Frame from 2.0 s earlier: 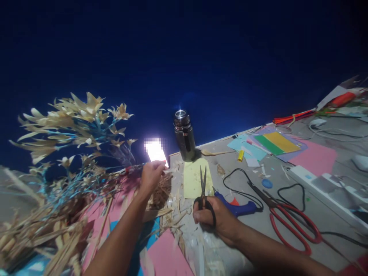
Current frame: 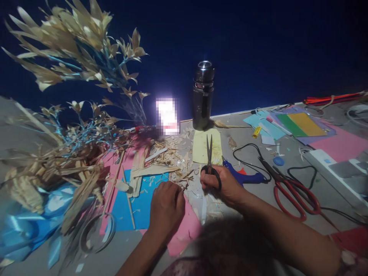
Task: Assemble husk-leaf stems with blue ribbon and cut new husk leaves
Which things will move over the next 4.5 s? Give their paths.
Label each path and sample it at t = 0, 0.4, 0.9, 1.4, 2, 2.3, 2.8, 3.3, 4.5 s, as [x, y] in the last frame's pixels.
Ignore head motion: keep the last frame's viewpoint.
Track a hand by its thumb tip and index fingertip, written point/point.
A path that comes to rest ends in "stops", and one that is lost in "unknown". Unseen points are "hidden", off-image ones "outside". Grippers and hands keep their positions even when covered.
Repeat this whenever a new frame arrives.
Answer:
small black-handled scissors: [209, 166] [207, 168] [203, 172] [206, 174] [210, 165] [208, 175] [211, 169] [207, 175] [267, 146]
small cut husk leaf: hidden hidden hidden [194, 197] [191, 197] [195, 196] [198, 197] [197, 197] [186, 175]
left hand: [179, 191]/[181, 198] [175, 189]/[173, 195] [174, 184]/[173, 185] [189, 193]/[186, 193] [191, 196]/[187, 202] [195, 197]/[191, 203] [186, 194]/[186, 200] [197, 196]/[192, 204] [186, 176]/[179, 180]
right hand: [199, 177]/[203, 183] [196, 183]/[202, 185] [194, 189]/[199, 187] [196, 196]/[197, 188] [198, 180]/[202, 177] [195, 200]/[197, 187] [199, 190]/[201, 183] [197, 200]/[197, 190] [292, 134]/[245, 155]

